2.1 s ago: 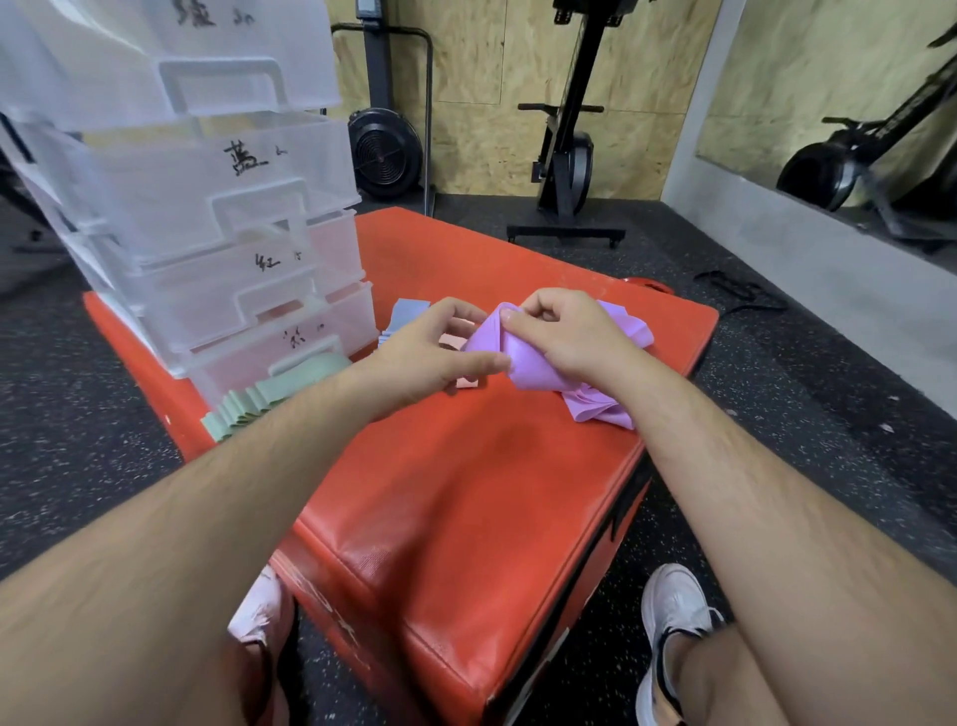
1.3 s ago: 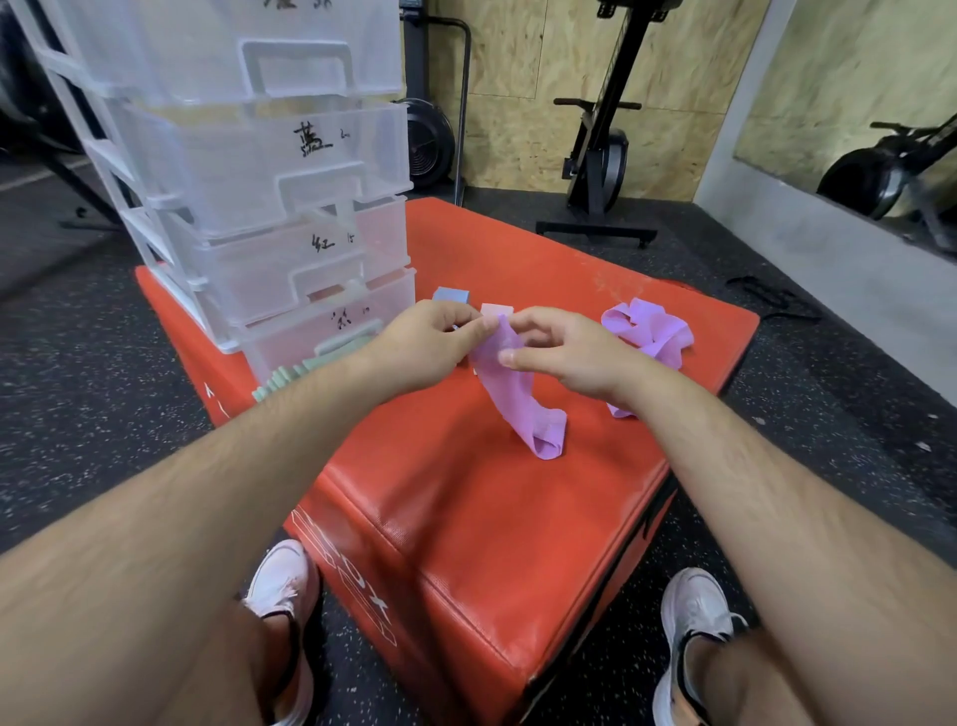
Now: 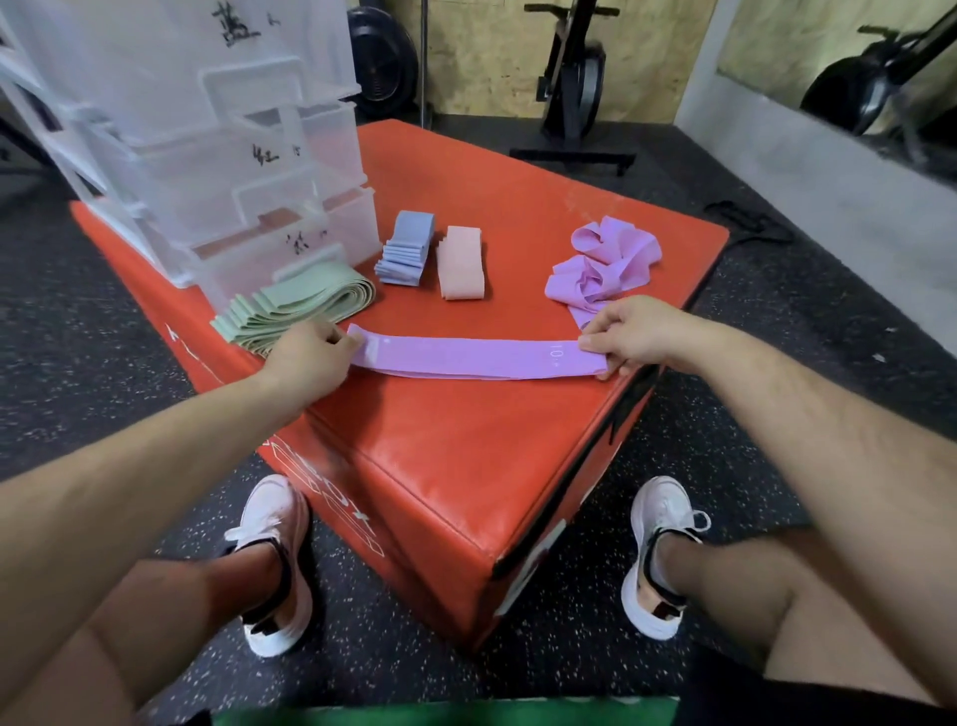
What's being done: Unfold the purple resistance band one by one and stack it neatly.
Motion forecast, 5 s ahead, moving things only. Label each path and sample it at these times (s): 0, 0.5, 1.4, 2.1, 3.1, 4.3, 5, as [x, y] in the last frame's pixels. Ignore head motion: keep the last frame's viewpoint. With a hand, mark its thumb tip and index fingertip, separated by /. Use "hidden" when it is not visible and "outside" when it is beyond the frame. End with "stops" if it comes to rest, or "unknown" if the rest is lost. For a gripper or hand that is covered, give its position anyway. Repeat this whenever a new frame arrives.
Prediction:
purple resistance band: [580, 287] [580, 287] [588, 279] [483, 274] [454, 288] [472, 360] [474, 371]
left hand: [358, 332]/[351, 360] [352, 355]/[354, 357] [587, 304]/[580, 269] [446, 233]/[440, 255] [330, 240]/[335, 250] [362, 353]/[353, 352] [555, 308]/[555, 300]
right hand: [582, 346]/[584, 347] [586, 371]/[586, 368] [611, 295]/[591, 282] [507, 255]/[488, 231] [557, 308]/[571, 311] [581, 365]/[583, 358] [594, 319]/[592, 311]

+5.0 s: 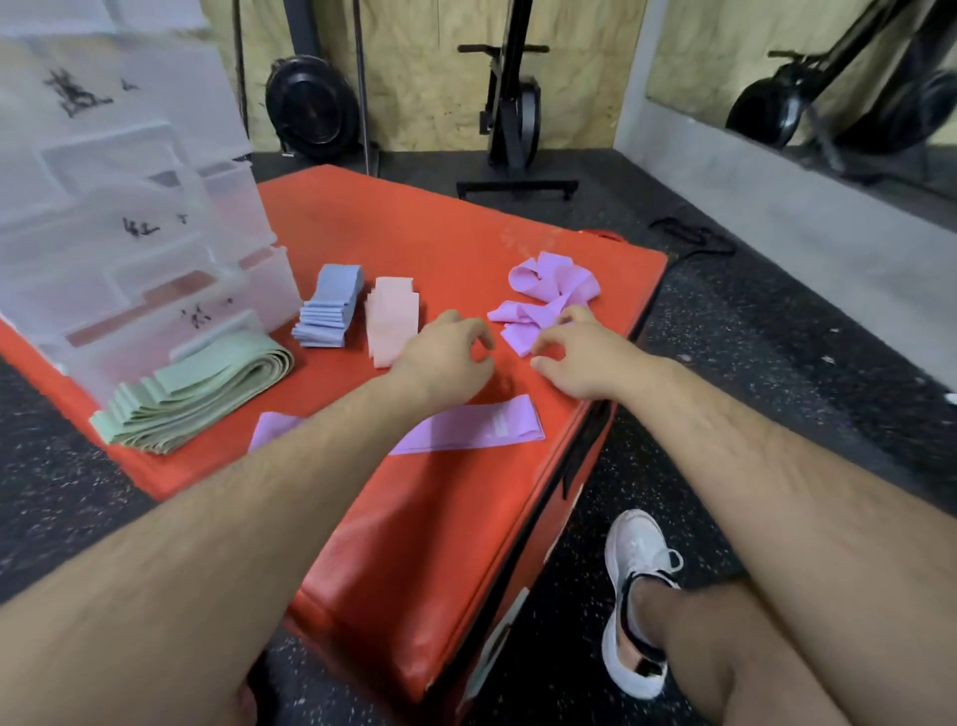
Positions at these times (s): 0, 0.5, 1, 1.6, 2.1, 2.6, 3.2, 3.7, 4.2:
purple resistance band: [523, 322] [523, 323] [500, 302] [438, 291] [421, 344] [426, 355] [430, 350] [436, 350] [384, 336]
left hand: [489, 360]/[489, 351] [490, 353]/[498, 336] [462, 333]/[449, 291] [381, 262]/[390, 267] [363, 281]/[373, 274] [388, 317]/[404, 284] [389, 276]/[378, 252] [394, 278]/[386, 285] [259, 298]/[253, 304]
right hand: [533, 367]/[532, 357] [534, 365]/[531, 351] [514, 285]/[478, 271] [479, 245]/[453, 223] [450, 305]/[442, 302] [428, 282]/[422, 289] [410, 296]/[444, 280] [394, 314]/[408, 303] [448, 365]/[476, 360]

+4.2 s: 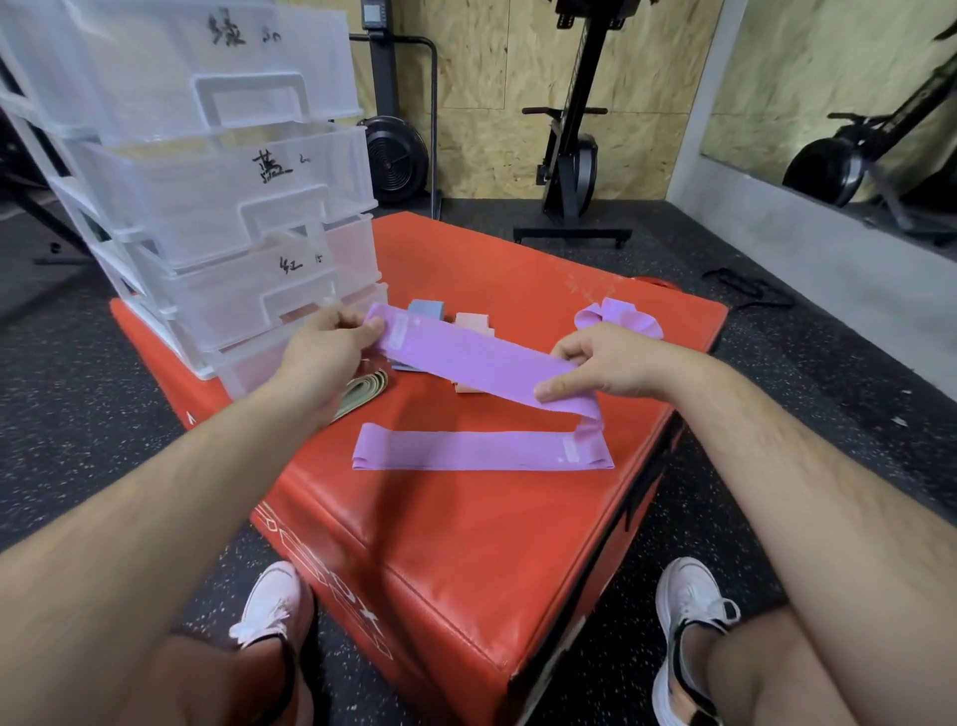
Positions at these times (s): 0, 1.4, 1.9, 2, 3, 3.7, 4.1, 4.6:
purple resistance band: [486, 364] [478, 446] stops
purple resistance band: [619, 319] [619, 319] [619, 319] [619, 319] [513, 330] [474, 344] [481, 335] [466, 363]
left hand: [378, 326]/[374, 330] [507, 391]/[511, 394] [601, 381]/[606, 365] [598, 379]/[602, 366] [500, 287]/[503, 291] [458, 264]/[423, 290] [457, 247]/[448, 281] [456, 279]/[464, 296]
right hand: [534, 393]/[556, 391] [614, 389]/[604, 387] [612, 364]/[600, 351] [610, 361]/[605, 346] [541, 270]/[527, 215] [495, 268]/[488, 268] [503, 253]/[498, 257] [469, 314]/[462, 281]

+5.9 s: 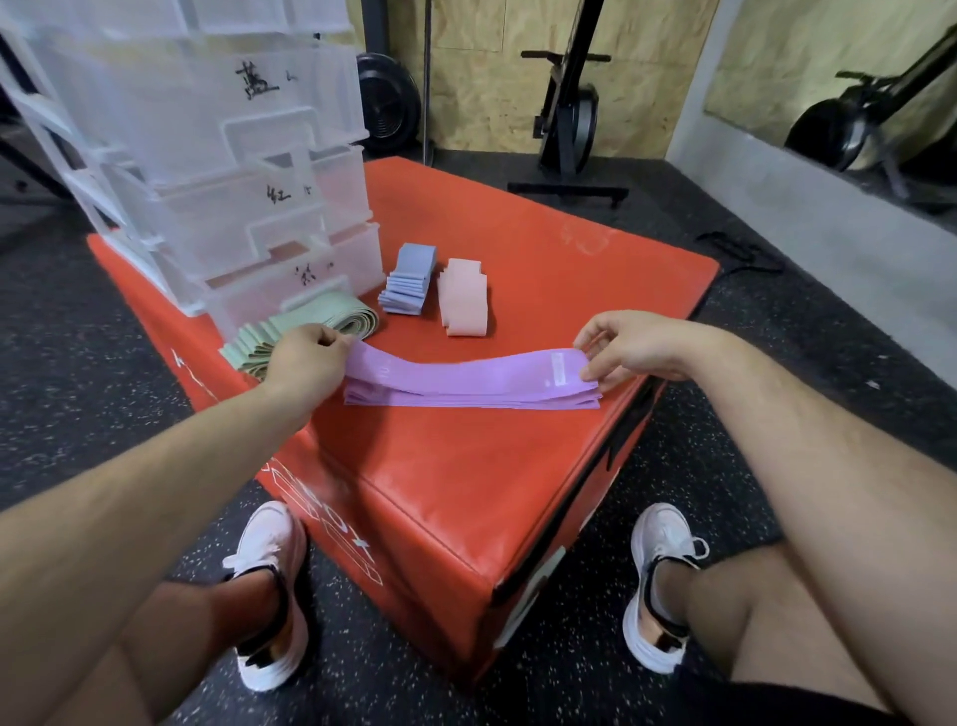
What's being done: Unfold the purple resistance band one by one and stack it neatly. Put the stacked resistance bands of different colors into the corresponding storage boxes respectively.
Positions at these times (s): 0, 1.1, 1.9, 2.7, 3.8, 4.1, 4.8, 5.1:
purple resistance band: [471, 377] [476, 386] [498, 384] [472, 386] [441, 367] stops
stack of green resistance bands: [299, 325] [299, 325] [299, 325] [299, 325] [299, 325] [317, 314] [297, 315] [301, 327]
left hand: [348, 335]/[351, 350] [513, 400]/[521, 385] [514, 407]/[517, 396] [391, 392]/[409, 380] [332, 366]/[339, 340] [316, 352]/[317, 334] [295, 373]/[304, 345] [300, 377]/[304, 348]
right hand: [592, 380]/[579, 358] [581, 387]/[583, 388] [596, 378]/[600, 370] [463, 366]/[471, 360] [407, 299]/[389, 300] [380, 303]/[375, 308] [308, 296]/[328, 299] [320, 308]/[347, 320]

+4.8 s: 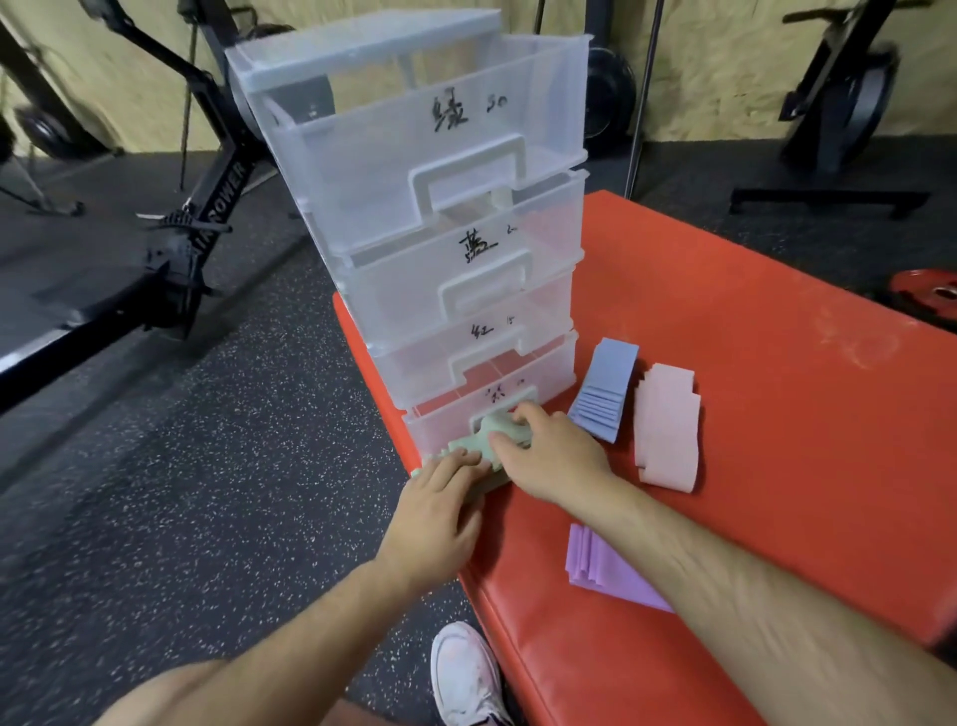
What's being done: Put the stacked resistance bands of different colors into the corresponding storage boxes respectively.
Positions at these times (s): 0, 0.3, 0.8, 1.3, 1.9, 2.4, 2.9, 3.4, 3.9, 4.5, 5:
stack of green resistance bands: [481, 446] [483, 454] [470, 473] [452, 351] [430, 43] [414, 142] [376, 144] stops
clear plastic drawer marked 绿 (green): [449, 142] [449, 142] [449, 142] [449, 142] [449, 142] [449, 142] [443, 147] [398, 121] stops
left hand: [472, 507]/[484, 470] [476, 509]/[483, 474] [491, 492]/[468, 410] [408, 416]/[407, 324] [384, 68]/outside [391, 136]/[434, 118] [426, 242]/[425, 200] [432, 215]/[418, 138] [601, 428]/[606, 370] [617, 443]/[612, 390] [583, 435]/[599, 421]
right hand: [495, 435]/[513, 425] [504, 442]/[529, 448] [499, 474]/[489, 434] [529, 362]/[515, 281] [489, 27]/outside [474, 92]/[449, 85] [487, 165]/[471, 142] [446, 185]/[416, 139] [640, 403]/[618, 354] [637, 426]/[623, 382] [645, 416]/[629, 401]

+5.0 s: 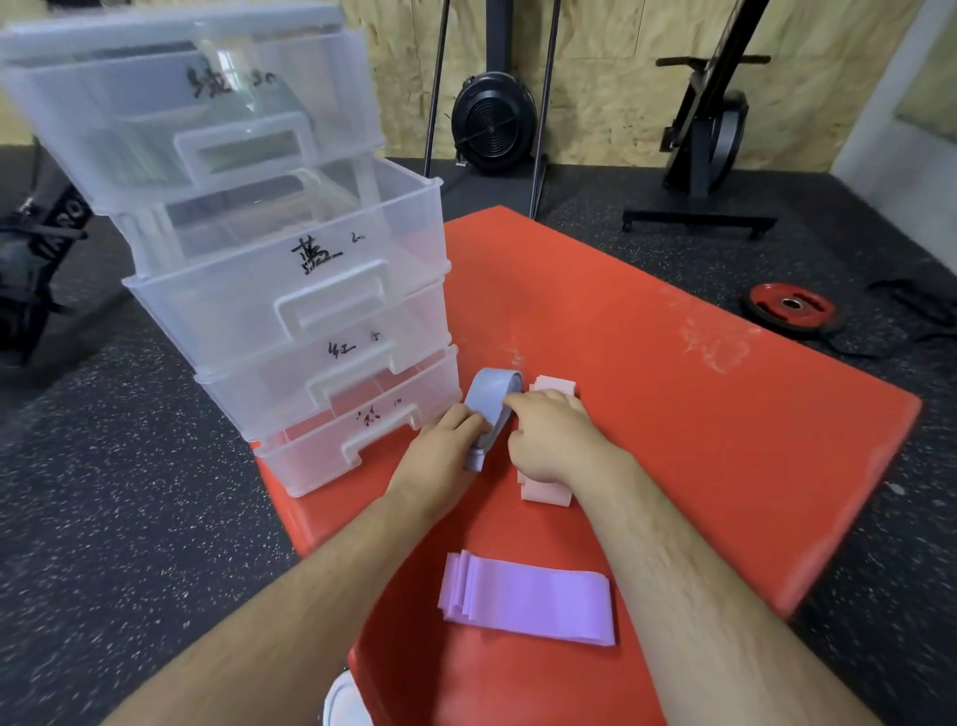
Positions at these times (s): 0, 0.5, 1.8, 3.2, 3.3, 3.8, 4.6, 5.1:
stack of blue resistance bands: [489, 407] [477, 419] [215, 177] hidden hidden [242, 250] stops
clear plastic drawer marked 蓝 (blue): [311, 280] [311, 280] [311, 280] [289, 259] [279, 248] stops
left hand: [466, 453]/[482, 438] [474, 454]/[479, 452] [201, 222]/[234, 144] [291, 350]/[263, 271] [296, 339]/[268, 255] [493, 449]/[489, 386] [561, 455]/[542, 424] [508, 459]/[506, 434]
right hand: [524, 430]/[510, 415] [487, 408]/[503, 380] [334, 212]/[270, 118] [316, 317]/[292, 256] [314, 317]/[283, 251] [522, 417]/[515, 362] [553, 445]/[541, 446] [535, 430]/[552, 431]

